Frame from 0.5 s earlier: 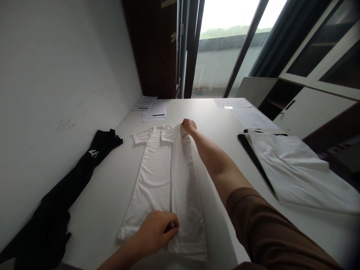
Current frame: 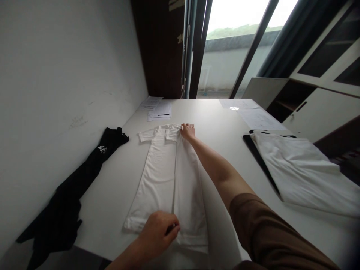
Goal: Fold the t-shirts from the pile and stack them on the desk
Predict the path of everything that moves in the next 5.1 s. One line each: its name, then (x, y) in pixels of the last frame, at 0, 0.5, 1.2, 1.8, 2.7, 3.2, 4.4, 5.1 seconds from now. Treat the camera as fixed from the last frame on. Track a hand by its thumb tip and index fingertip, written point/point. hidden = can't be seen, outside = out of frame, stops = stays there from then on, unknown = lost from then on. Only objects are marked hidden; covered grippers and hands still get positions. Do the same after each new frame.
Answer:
white t-shirt: (170, 178) (172, 176) (171, 175) (170, 174) (173, 173) (172, 175) (175, 180) (181, 179)
left hand: (177, 230)/(177, 233) (172, 198)/(173, 196) (185, 217)/(192, 198) (183, 214)/(191, 198) (185, 220)/(192, 200) (183, 221)/(190, 200) (145, 193)/(145, 188) (163, 211)/(167, 191)
right hand: (181, 130)/(181, 126) (168, 142)/(171, 137) (169, 136)/(170, 135) (165, 137)/(164, 136) (181, 134)/(183, 131) (154, 135)/(154, 136) (177, 124)/(177, 125) unknown

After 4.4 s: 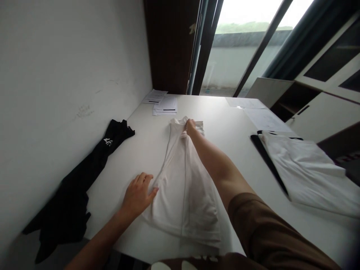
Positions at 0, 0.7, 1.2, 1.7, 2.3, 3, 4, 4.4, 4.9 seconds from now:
white t-shirt: (184, 176) (194, 176) (192, 175) (191, 173) (193, 174) (194, 171) (194, 178) stops
left hand: (157, 188)/(155, 182) (176, 207)/(180, 187) (193, 230)/(206, 225) (194, 218)/(202, 197) (198, 231)/(207, 205) (198, 226)/(207, 204) (177, 183)/(188, 180) (169, 180)/(182, 174) (172, 176)/(182, 173)

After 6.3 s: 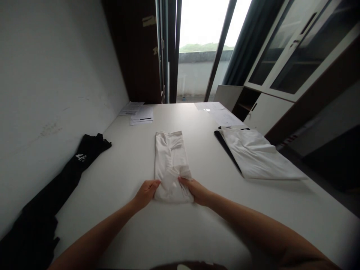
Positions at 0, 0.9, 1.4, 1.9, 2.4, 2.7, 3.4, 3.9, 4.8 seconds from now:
white t-shirt: (172, 169) (174, 189) (172, 179) (171, 176) (171, 176) (171, 178) (172, 175) stops
left hand: (160, 180)/(156, 193) (166, 195)/(163, 194) (156, 169)/(162, 167) (163, 149)/(160, 144) (159, 151)/(157, 143) (168, 158)/(170, 152) (169, 159)/(167, 151) (169, 159)/(166, 151) (163, 156)/(158, 148)

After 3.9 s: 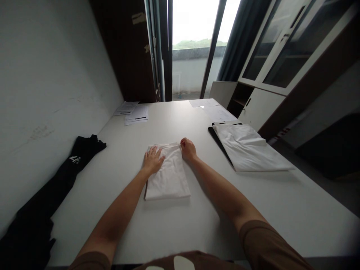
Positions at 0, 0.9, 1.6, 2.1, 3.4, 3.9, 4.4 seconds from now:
white t-shirt: (168, 173) (167, 170) (168, 165) (178, 156) (178, 156) stops
left hand: (164, 157)/(161, 149) (157, 154)/(153, 147) (159, 154)/(159, 148) (170, 162)/(170, 153) (184, 180)/(188, 166) (180, 171)/(178, 157) (175, 166)/(172, 154)
right hand: (182, 144)/(180, 144) (169, 154)/(168, 148) (172, 151)/(173, 144) (183, 145)/(186, 140) (185, 147)/(183, 142) (192, 144)/(196, 140) (189, 146)/(192, 147)

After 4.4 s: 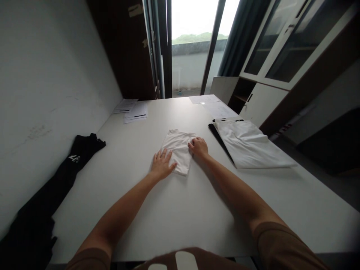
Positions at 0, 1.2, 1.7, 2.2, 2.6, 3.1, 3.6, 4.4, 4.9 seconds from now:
white t-shirt: (179, 151) (186, 155) (232, 136) (243, 142) (243, 142) (244, 141) (248, 144) (250, 141) (250, 141)
black t-shirt with white print: (58, 182) (58, 182) (58, 182) (58, 182) (58, 182) (58, 182) (58, 182) (58, 182) (48, 192)
left hand: (175, 163)/(172, 152) (169, 156)/(172, 156) (171, 157)/(173, 157) (171, 158)/(174, 157) (172, 159)/(175, 158) (172, 159)/(175, 158) (172, 160)/(175, 158) (146, 152)/(148, 150) (84, 168)/(78, 166)
right hand: (190, 143)/(192, 145) (190, 139)/(186, 131) (227, 118)/(225, 110) (251, 134)/(254, 130) (253, 138)/(257, 135) (255, 136)/(262, 132) (238, 138)/(241, 134) (189, 148)/(188, 142) (181, 144)/(181, 140)

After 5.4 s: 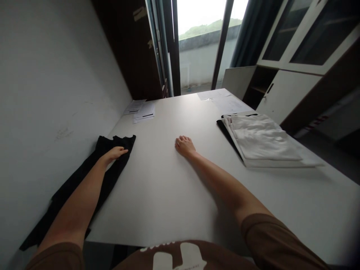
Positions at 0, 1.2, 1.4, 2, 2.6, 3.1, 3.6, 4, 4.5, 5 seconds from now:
black t-shirt with white print: (111, 173) (149, 165) (150, 163) (179, 173) (178, 182) stops
left hand: (134, 150)/(126, 152) (162, 153)/(158, 145) (158, 154)/(155, 150) (173, 154)/(170, 152) (157, 147)/(156, 147) (161, 148)/(163, 147) (153, 146)/(156, 143) (154, 148)/(156, 146) (153, 148)/(155, 145) (156, 150)/(157, 147)
right hand: (176, 144)/(177, 141) (180, 142)/(179, 143) (182, 138)/(182, 140) (183, 134)/(187, 137) (173, 144)/(173, 145) (168, 145)/(166, 145) (181, 136)/(181, 139) (183, 134)/(183, 136) (178, 141)/(176, 136) (177, 142)/(175, 135)

